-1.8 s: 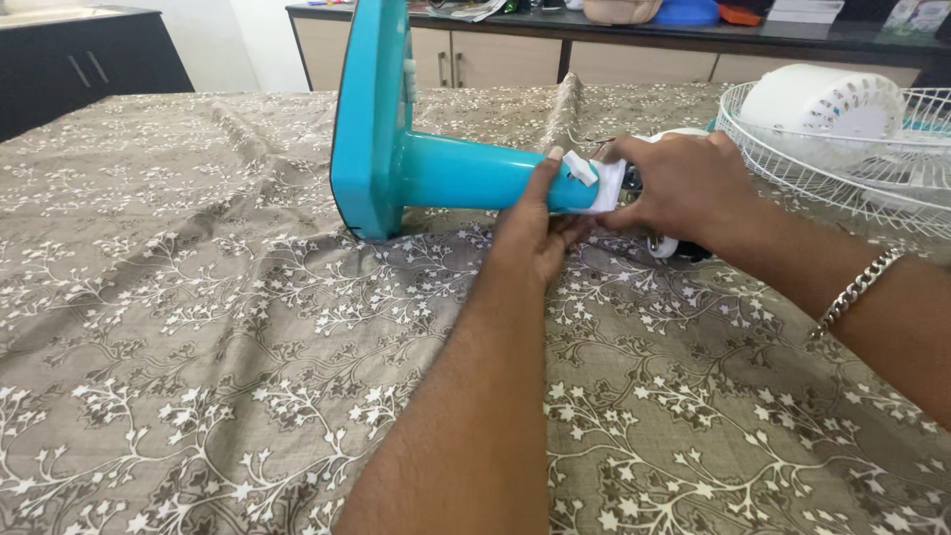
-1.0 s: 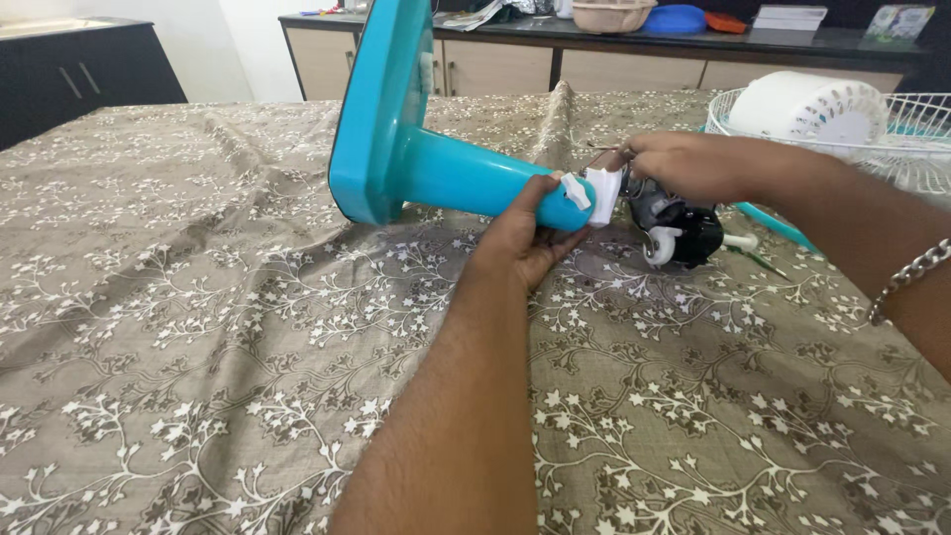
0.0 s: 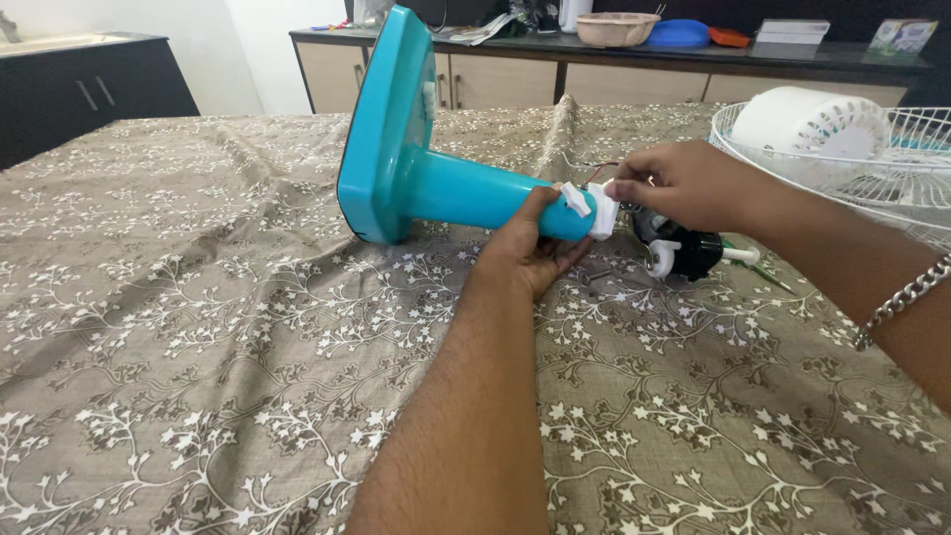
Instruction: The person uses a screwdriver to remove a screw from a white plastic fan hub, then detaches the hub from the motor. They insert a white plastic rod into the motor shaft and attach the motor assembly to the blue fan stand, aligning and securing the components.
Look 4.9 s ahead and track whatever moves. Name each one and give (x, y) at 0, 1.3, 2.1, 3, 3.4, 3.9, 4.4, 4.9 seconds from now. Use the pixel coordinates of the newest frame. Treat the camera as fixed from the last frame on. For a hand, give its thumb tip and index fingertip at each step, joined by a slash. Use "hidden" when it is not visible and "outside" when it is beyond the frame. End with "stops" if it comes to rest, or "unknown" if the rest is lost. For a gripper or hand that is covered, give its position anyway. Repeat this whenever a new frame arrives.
black fan motor assembly with white neck: (678, 239) (680, 248) (679, 242) (677, 249) (678, 255) (664, 259) (661, 246) (677, 241)
white plastic wing knob: (575, 199) (577, 202) (578, 202) (575, 201) (574, 199) (570, 180) (566, 174) (572, 189)
left hand: (556, 189)/(562, 200) (558, 192)/(563, 203) (561, 191)/(565, 201) (559, 190)/(563, 200) (556, 186)/(561, 200) (588, 192)/(567, 188) (579, 189)/(531, 206) (585, 186)/(527, 195)
right hand: (614, 190)/(626, 189) (614, 250)/(621, 239) (618, 190)/(601, 190) (598, 204)/(613, 190) (605, 239)/(587, 205) (603, 221)/(588, 199) (611, 193)/(612, 167) (604, 197)/(598, 162)

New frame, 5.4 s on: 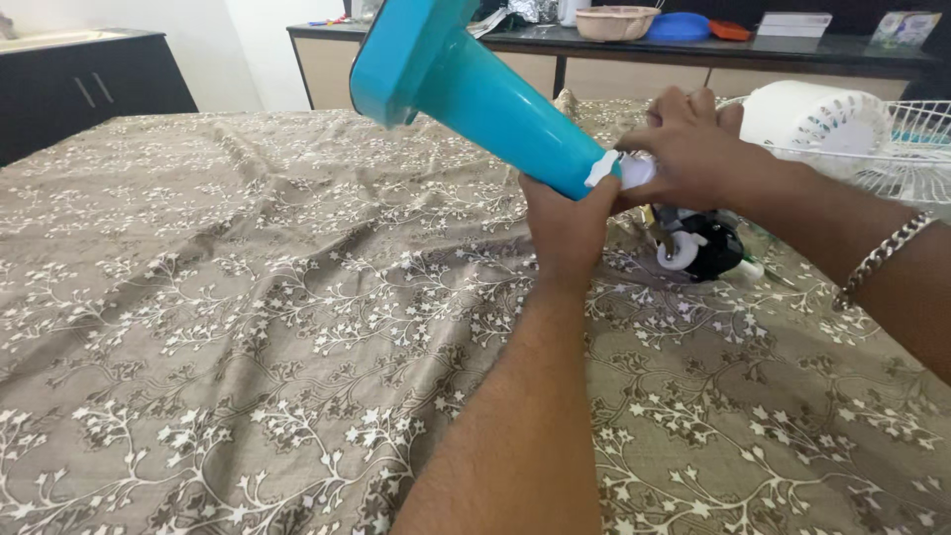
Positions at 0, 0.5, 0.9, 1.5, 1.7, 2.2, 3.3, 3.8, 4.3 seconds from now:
blue fan stand: (458, 74) (447, 152) (442, 157) (439, 164) (433, 162) (433, 169) (401, 160) (401, 151) (395, 152)
black fan motor assembly with white neck: (695, 235) (711, 239) (697, 238) (691, 248) (689, 250) (687, 254) (682, 225) (677, 260) (663, 271)
white plastic wing knob: (602, 168) (592, 179) (579, 187) (561, 207) (558, 205) hidden hidden hidden hidden
left hand: (610, 174)/(546, 155) (610, 168)/(533, 160) (602, 178)/(508, 184) (583, 197)/(538, 237) (580, 202)/(535, 239) (565, 188)/(562, 210) (550, 162)/(566, 186) (568, 175)/(567, 181) (547, 176)/(554, 187)
right hand: (612, 219)/(620, 151) (619, 200)/(644, 139) (607, 196)/(634, 143) (591, 219)/(612, 168) (584, 220)/(609, 173) (579, 220)/(602, 177) (728, 131)/(717, 114) (655, 159)/(627, 150) (587, 189)/(574, 177)

